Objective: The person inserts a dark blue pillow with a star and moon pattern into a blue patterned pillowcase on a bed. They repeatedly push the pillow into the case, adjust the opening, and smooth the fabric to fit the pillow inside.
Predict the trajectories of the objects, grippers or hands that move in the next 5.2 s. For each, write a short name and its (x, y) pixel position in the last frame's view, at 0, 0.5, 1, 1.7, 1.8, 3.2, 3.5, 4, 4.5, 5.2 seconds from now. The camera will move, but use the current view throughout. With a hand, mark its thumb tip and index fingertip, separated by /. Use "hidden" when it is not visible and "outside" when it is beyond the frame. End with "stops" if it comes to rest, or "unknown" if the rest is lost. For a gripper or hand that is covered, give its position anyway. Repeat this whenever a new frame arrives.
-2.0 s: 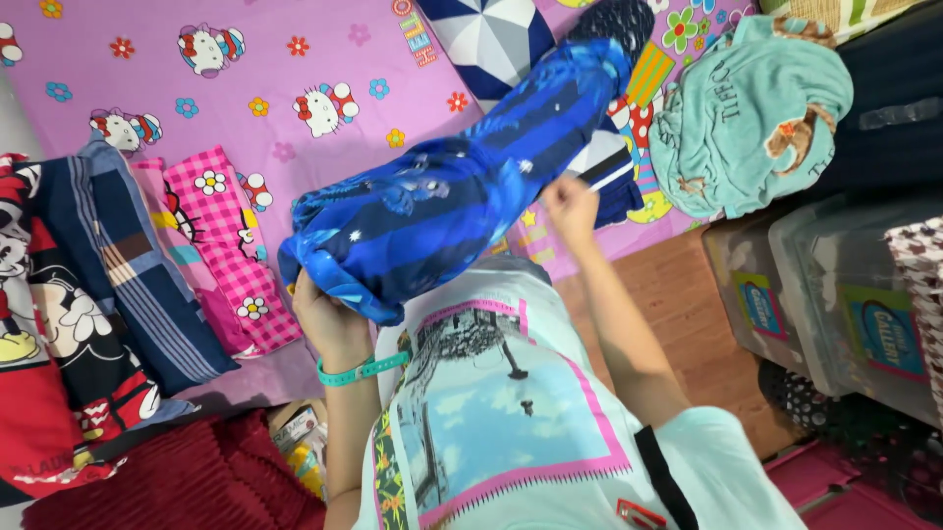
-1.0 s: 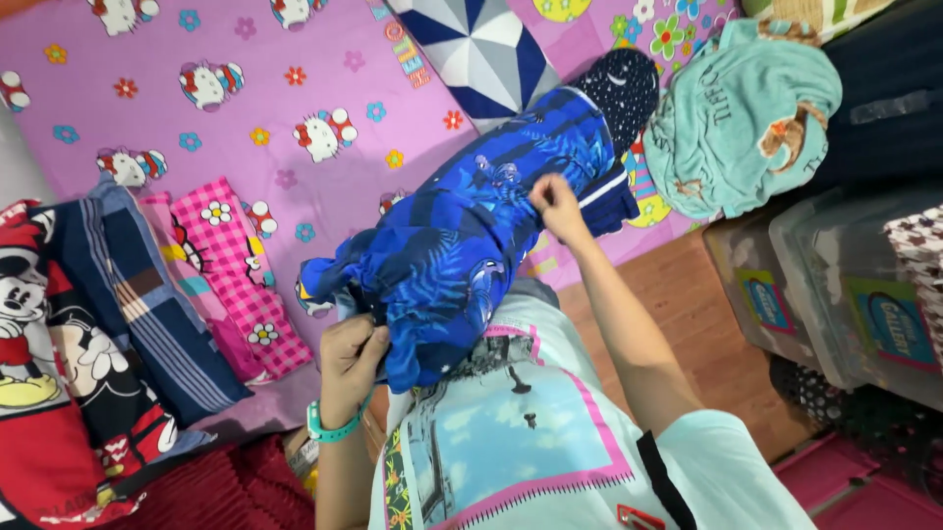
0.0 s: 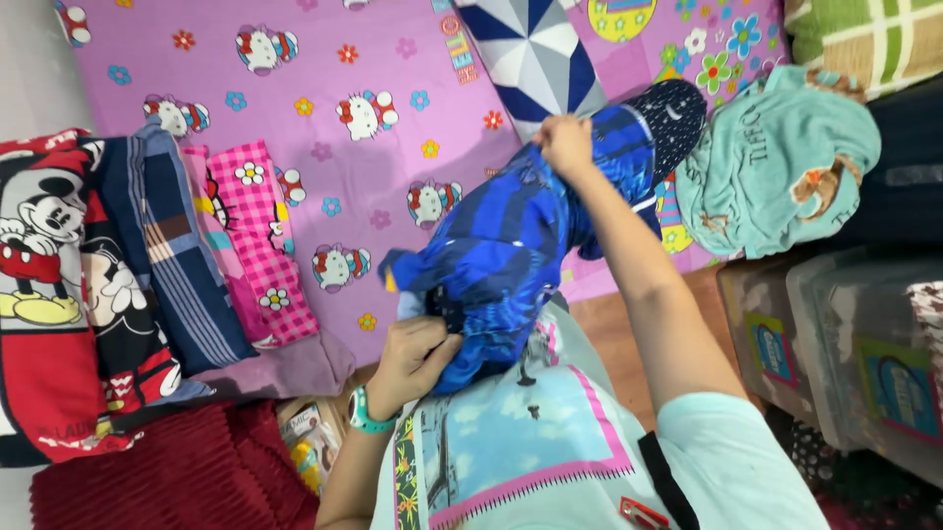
blue patterned pillowcase: (516, 228) (512, 216) (493, 213) (511, 221) (513, 230) (503, 184) (499, 198) (512, 206) (469, 226) (424, 251)
dark blue star and moon pillow: (533, 213) (531, 202) (521, 198) (533, 208) (535, 213) (532, 174) (530, 186) (543, 194) (500, 213) (460, 232)
left hand: (458, 339)/(429, 352) (437, 335)/(415, 350) (388, 280)/(391, 304) (457, 319)/(431, 334) (457, 320)/(434, 337) (352, 209)/(362, 212) (346, 231)/(364, 226) (337, 254)/(350, 274) (289, 305)/(309, 313) (226, 351)/(251, 349)
right hand: (536, 136)/(541, 137) (553, 136)/(561, 138) (487, 220)/(500, 221) (528, 174)/(537, 176) (518, 175)/(521, 171) (526, 228)/(535, 226) (549, 236)/(545, 253) (601, 222)/(601, 232) (562, 209)/(572, 209) (554, 152)/(564, 151)

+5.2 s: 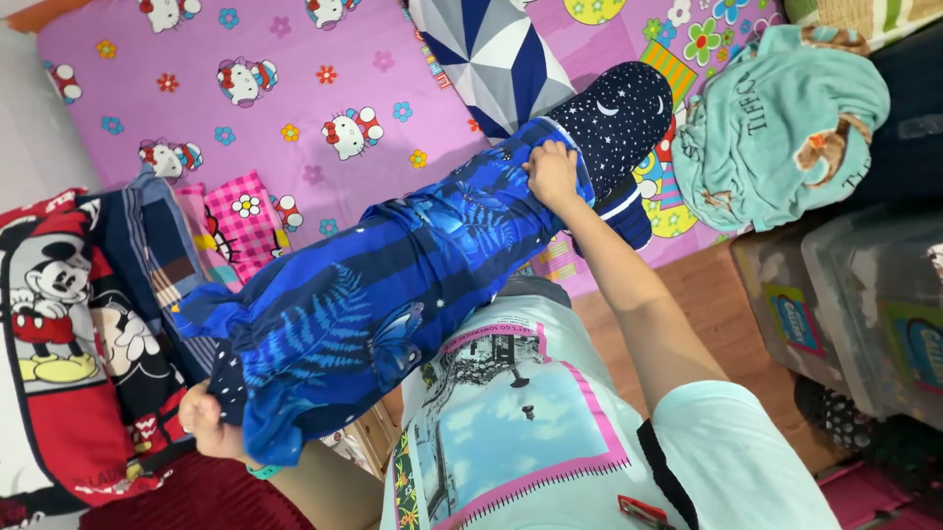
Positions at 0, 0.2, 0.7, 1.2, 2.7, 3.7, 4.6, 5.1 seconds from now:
blue patterned pillowcase: (398, 280) (389, 275) (387, 273) (448, 210) (466, 192) (512, 208) (502, 227) (501, 214)
dark blue star and moon pillow: (432, 258) (422, 255) (419, 256) (474, 191) (480, 176) (515, 202) (524, 220) (519, 208)
left hand: (202, 405)/(228, 399) (194, 419)/(206, 405) (179, 371)/(205, 350) (305, 320)/(310, 314) (372, 319)/(379, 333) (388, 286)/(389, 298) (396, 311)/(397, 318) (378, 288)/(384, 292)
right hand: (525, 164)/(535, 162) (516, 162)/(537, 150) (548, 123)/(559, 121) (483, 223)/(482, 234) (439, 208)/(438, 194) (424, 239)/(431, 229) (436, 238)/(436, 220) (452, 193)/(455, 198)

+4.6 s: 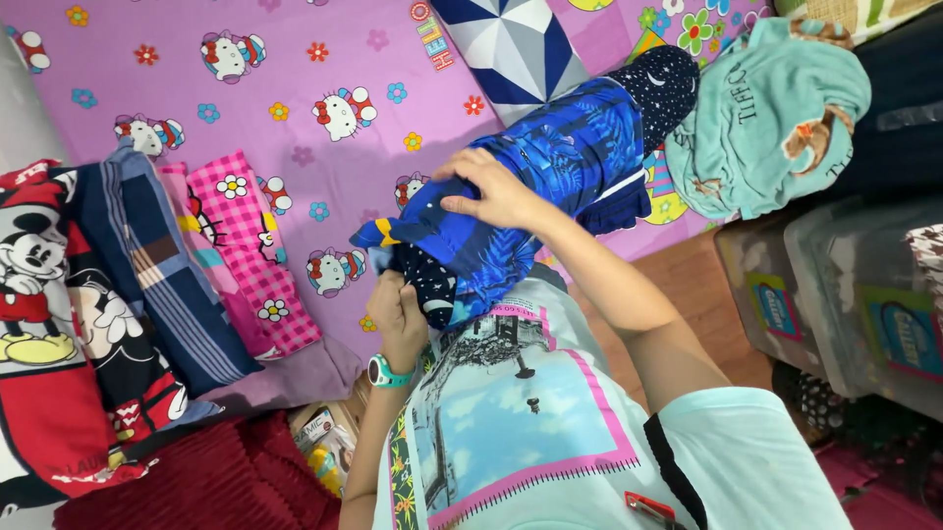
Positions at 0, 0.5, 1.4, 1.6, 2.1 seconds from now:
blue patterned pillowcase: (516, 191) (513, 180) (470, 205) (426, 238) (422, 237)
dark blue star and moon pillow: (538, 184) (532, 173) (493, 190) (443, 227) (437, 230)
left hand: (408, 280)/(408, 287) (388, 256)/(394, 261) (294, 283)/(300, 281) (194, 335)/(221, 340) (155, 356)/(182, 357)
right hand: (447, 204)/(447, 186) (461, 160)/(463, 165) (538, 137)/(551, 128) (570, 151)/(596, 144) (607, 116)/(619, 122)

